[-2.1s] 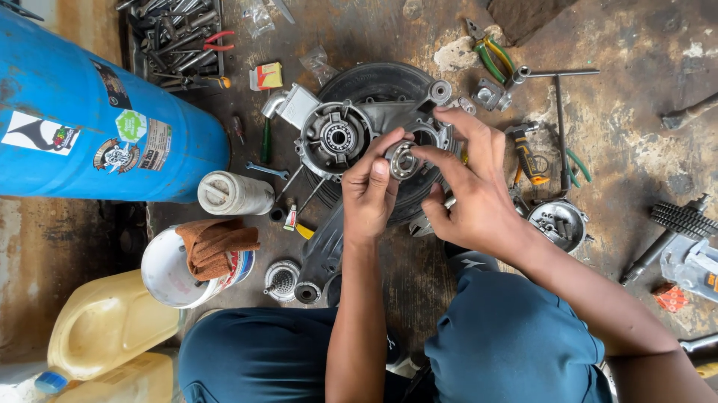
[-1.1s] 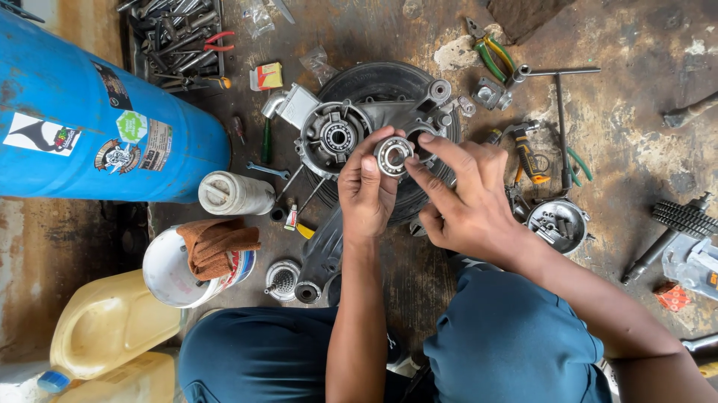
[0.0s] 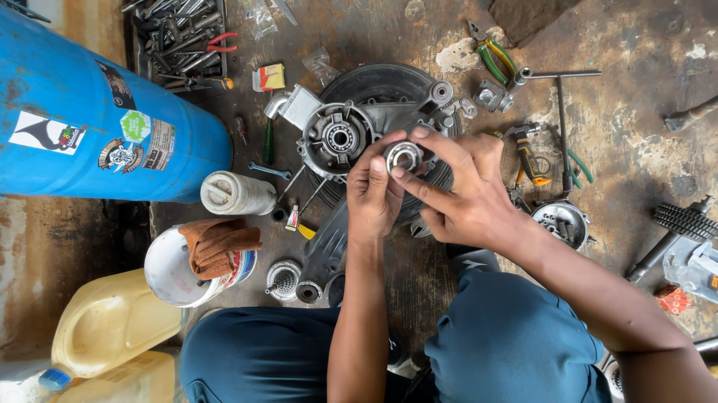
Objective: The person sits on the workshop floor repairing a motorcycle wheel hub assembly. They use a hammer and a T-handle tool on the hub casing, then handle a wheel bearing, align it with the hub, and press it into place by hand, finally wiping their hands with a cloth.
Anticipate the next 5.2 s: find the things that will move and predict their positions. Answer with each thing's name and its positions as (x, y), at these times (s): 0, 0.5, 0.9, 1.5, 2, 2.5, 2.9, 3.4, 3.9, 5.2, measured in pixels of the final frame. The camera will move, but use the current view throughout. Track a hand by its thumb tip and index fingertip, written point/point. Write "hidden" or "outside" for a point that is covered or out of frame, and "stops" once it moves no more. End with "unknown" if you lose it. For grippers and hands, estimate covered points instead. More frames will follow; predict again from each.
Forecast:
steel ball bearing: (404, 159) (405, 159) (402, 159) (407, 157) (436, 149) (436, 153) (433, 157) (431, 163) stops
left hand: (378, 158)/(399, 134) (379, 159)/(400, 134) (376, 158)/(398, 133) (383, 155)/(400, 136) (399, 149)/(409, 159) (407, 152)/(407, 137) (454, 185)/(429, 125) (453, 184)/(433, 136) stops
right hand: (431, 188)/(396, 170) (432, 193)/(395, 173) (444, 191)/(409, 168) (437, 186)/(418, 158) (453, 157)/(446, 152) (448, 161)/(444, 157) (443, 162)/(441, 160) (455, 163)/(438, 160) (437, 179)/(429, 167) (436, 175)/(433, 168)

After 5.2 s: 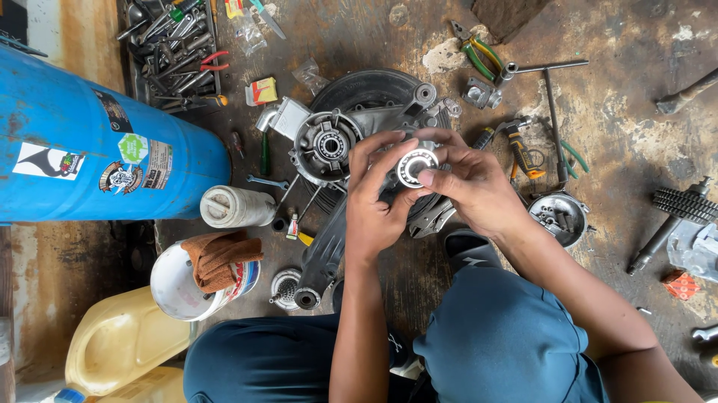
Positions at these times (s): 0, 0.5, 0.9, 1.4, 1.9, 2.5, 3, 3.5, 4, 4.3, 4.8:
steel ball bearing: (417, 168) (418, 172) (418, 171) (414, 171) (414, 169) (413, 165) (414, 172) (402, 167) (409, 161) (408, 157) (400, 136)
left hand: (435, 188)/(416, 141) (435, 187)/(419, 144) (436, 190)/(418, 143) (432, 186)/(416, 144) (430, 182)/(416, 141) (410, 180)/(378, 131) (418, 197)/(409, 153) (411, 187)/(397, 145) (421, 181)/(401, 143) (420, 176)/(399, 139) (412, 155)/(391, 117)
right hand: (420, 177)/(418, 171) (419, 181)/(416, 174) (421, 176)/(420, 168) (418, 178)/(422, 167) (418, 175)/(426, 162) (420, 175)/(423, 173) (429, 182)/(420, 180) (443, 171)/(439, 134) (440, 170)/(442, 123) (439, 173)/(435, 123) (430, 155)/(424, 95)

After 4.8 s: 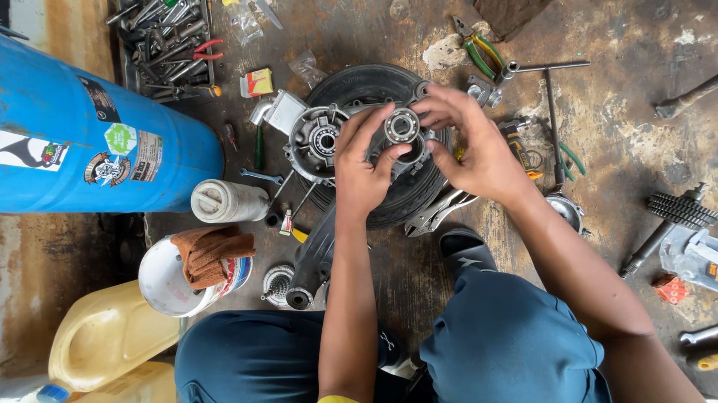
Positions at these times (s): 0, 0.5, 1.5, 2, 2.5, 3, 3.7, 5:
steel ball bearing: (402, 125) (406, 146) stops
left hand: (413, 146)/(393, 105) (414, 159)/(399, 124) (412, 161)/(397, 128) (412, 159)/(395, 125) (410, 162)/(395, 131) (407, 160)/(396, 131) (408, 158)/(397, 131) (399, 155)/(383, 127)
right hand: (432, 146)/(429, 83) (431, 163)/(430, 110) (429, 174)/(417, 129) (426, 177)/(418, 132) (428, 176)/(416, 133) (430, 177)/(419, 131) (433, 174)/(423, 130) (433, 167)/(422, 126)

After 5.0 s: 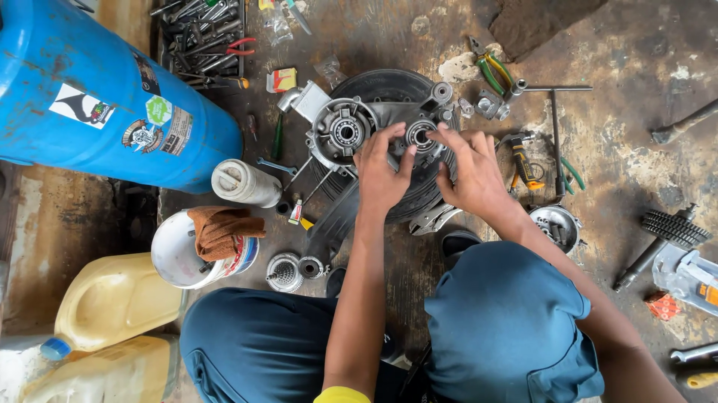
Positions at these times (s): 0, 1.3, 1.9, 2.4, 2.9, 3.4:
steel ball bearing: (423, 137) (419, 135) (400, 121) stops
orange-brown cloth: (222, 231) (222, 231) (222, 231) (222, 231) (207, 207) (185, 207)
left hand: (415, 150)/(403, 122) (408, 142)/(396, 118) (253, 98)/(246, 69) (186, 230)/(183, 215) (213, 220)/(199, 218) (138, 172)/(158, 181)
right hand: (446, 162)/(440, 120) (453, 157)/(435, 122) (387, 100)/(365, 58) (213, 229)/(201, 223) (217, 202)/(212, 196) (171, 185)/(170, 183)

